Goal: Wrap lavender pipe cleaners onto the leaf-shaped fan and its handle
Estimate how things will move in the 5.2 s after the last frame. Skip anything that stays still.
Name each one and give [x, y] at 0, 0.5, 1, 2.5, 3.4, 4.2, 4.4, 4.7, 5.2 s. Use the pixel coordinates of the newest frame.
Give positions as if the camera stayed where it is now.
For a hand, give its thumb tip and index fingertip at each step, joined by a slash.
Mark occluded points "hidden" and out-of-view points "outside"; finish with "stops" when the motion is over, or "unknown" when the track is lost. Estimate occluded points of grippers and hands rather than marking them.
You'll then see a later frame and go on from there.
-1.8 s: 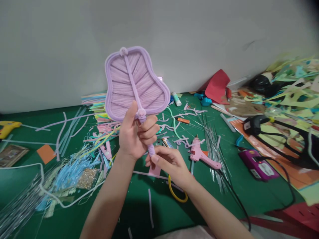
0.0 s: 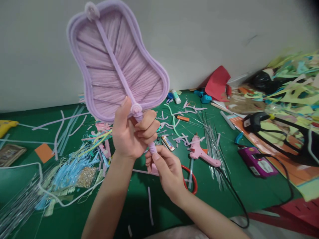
lavender leaf-shaped fan: [122, 74] [137, 96] [148, 118] [134, 120] [139, 147] [149, 161] [151, 162] [149, 162] [148, 163]
right hand: [153, 151]/[147, 158] [157, 133]/[145, 139] [148, 135]/[143, 134] [145, 152]/[145, 155] [174, 142]/[168, 146] [172, 140]/[172, 136] [172, 135]/[171, 136] [173, 136]/[172, 140] [169, 138]/[171, 139]

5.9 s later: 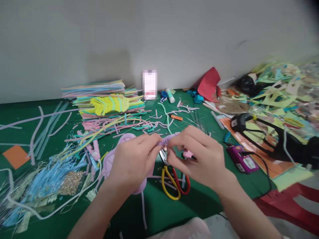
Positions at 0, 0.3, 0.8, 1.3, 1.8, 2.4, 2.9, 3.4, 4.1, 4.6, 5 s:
lavender leaf-shaped fan: [127, 156] [115, 156] [116, 155] [113, 149] [112, 149] [107, 149] [109, 143] [110, 138] [116, 138] [128, 148] [159, 119]
left hand: [160, 145]/[160, 148] [160, 145]/[157, 148] [161, 146]/[157, 151] [160, 143]/[157, 145] [157, 140]/[155, 144] [154, 140]/[154, 144] [156, 143]/[156, 148] [156, 144]/[157, 149] [157, 155]/[158, 158] [164, 172]/[164, 174] [158, 178]/[165, 175]
right hand: [170, 145]/[169, 150] [168, 143]/[166, 140] [167, 144]/[166, 147] [164, 141]/[162, 141] [166, 141]/[162, 133] [164, 140]/[164, 141] [168, 144]/[166, 146] [165, 146]/[164, 148] [163, 158]/[161, 161] [164, 154]/[156, 155] [163, 131]/[162, 133]

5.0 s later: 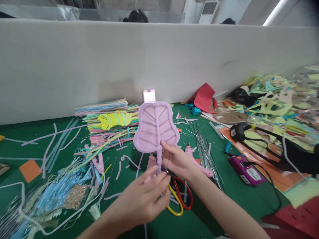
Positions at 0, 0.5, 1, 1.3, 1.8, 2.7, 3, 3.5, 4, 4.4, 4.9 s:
lavender leaf-shaped fan: [158, 133] [137, 145] [136, 140] [136, 138] [137, 134] [197, 136] [162, 133] [139, 141] [139, 137] [136, 136] [126, 133]
left hand: [158, 189]/[165, 187] [125, 136]/[127, 134] [124, 132]/[124, 133] [124, 130]/[126, 131] [127, 130]/[128, 126] [108, 127]/[118, 130] [110, 131]/[133, 132] [132, 136]/[132, 127] [131, 137]/[130, 127] [120, 130]/[127, 126] [109, 127]/[117, 123]
right hand: [161, 143]/[160, 145] [147, 146]/[141, 153] [142, 164]/[136, 166] [144, 159]/[138, 163] [146, 153]/[145, 155] [169, 148]/[163, 157] [161, 153]/[161, 154] [148, 172]/[140, 176] [144, 167]/[141, 163] [147, 159]/[143, 160] [188, 136]/[186, 137]

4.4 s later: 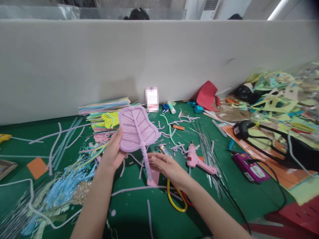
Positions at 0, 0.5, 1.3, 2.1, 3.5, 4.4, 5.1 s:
lavender leaf-shaped fan: [140, 134] [129, 131] [123, 131] [129, 132] [140, 137] [143, 165] [152, 156]
long dark green wire stem: hidden hidden hidden hidden [252, 99] [177, 185] [248, 108]
mint green pipe cleaner: [170, 131] [170, 131] [189, 97] [165, 120] stops
left hand: [124, 127]/[130, 124] [112, 125]/[120, 121] [106, 125]/[113, 120] [111, 126]/[118, 121] [128, 144]/[130, 137] [108, 177]/[99, 158] [164, 146]/[164, 144]
right hand: [151, 156]/[146, 157] [190, 133]/[189, 135] [194, 101]/[193, 98] [190, 122]/[191, 122] [253, 86]/[239, 94] [148, 152]/[147, 147] [223, 107]/[199, 114]

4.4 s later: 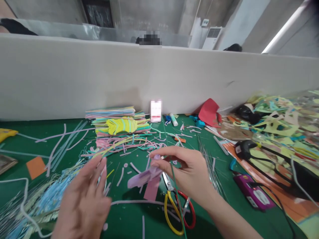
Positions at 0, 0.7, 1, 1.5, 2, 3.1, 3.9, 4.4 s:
lavender leaf-shaped fan: [147, 175] [156, 167] [159, 164] [161, 164] [160, 164] [158, 164] stops
long dark green wire stem: [178, 199] [247, 133] [229, 134] [230, 122] [230, 129] [227, 150] [227, 148] [225, 111]
left hand: [113, 183]/[105, 162] [168, 158]/[168, 156] [169, 159]/[171, 153] [171, 159]/[173, 156] [170, 156]/[169, 153] [165, 157]/[168, 153] [164, 155]/[166, 149] [162, 154]/[164, 145]
right hand: [152, 162]/[152, 157] [225, 128]/[202, 131] [222, 134]/[200, 142] [201, 139]/[200, 141] [189, 146]/[192, 140] [186, 153]/[191, 151] [182, 151]/[186, 148] [178, 134]/[184, 131]

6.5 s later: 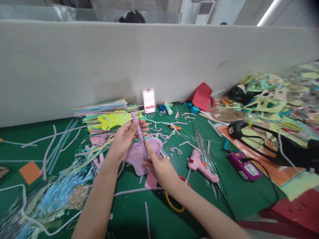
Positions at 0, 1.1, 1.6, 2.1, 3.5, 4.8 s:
lavender leaf-shaped fan: [143, 151] [142, 148] [141, 148] [141, 148] [151, 136] [152, 134]
long dark green wire stem: [142, 136] [142, 143] [141, 143] [140, 143] hidden hidden
left hand: [139, 121]/[145, 123] [136, 117]/[137, 120] [137, 115]/[137, 119] [138, 114]/[138, 117] [142, 178]/[141, 158] [152, 169]/[151, 164]
right hand: [148, 162]/[144, 144] [149, 166]/[150, 167] [147, 163]/[148, 167] [147, 164]/[147, 167] [155, 127]/[148, 126] [156, 119]/[152, 120]

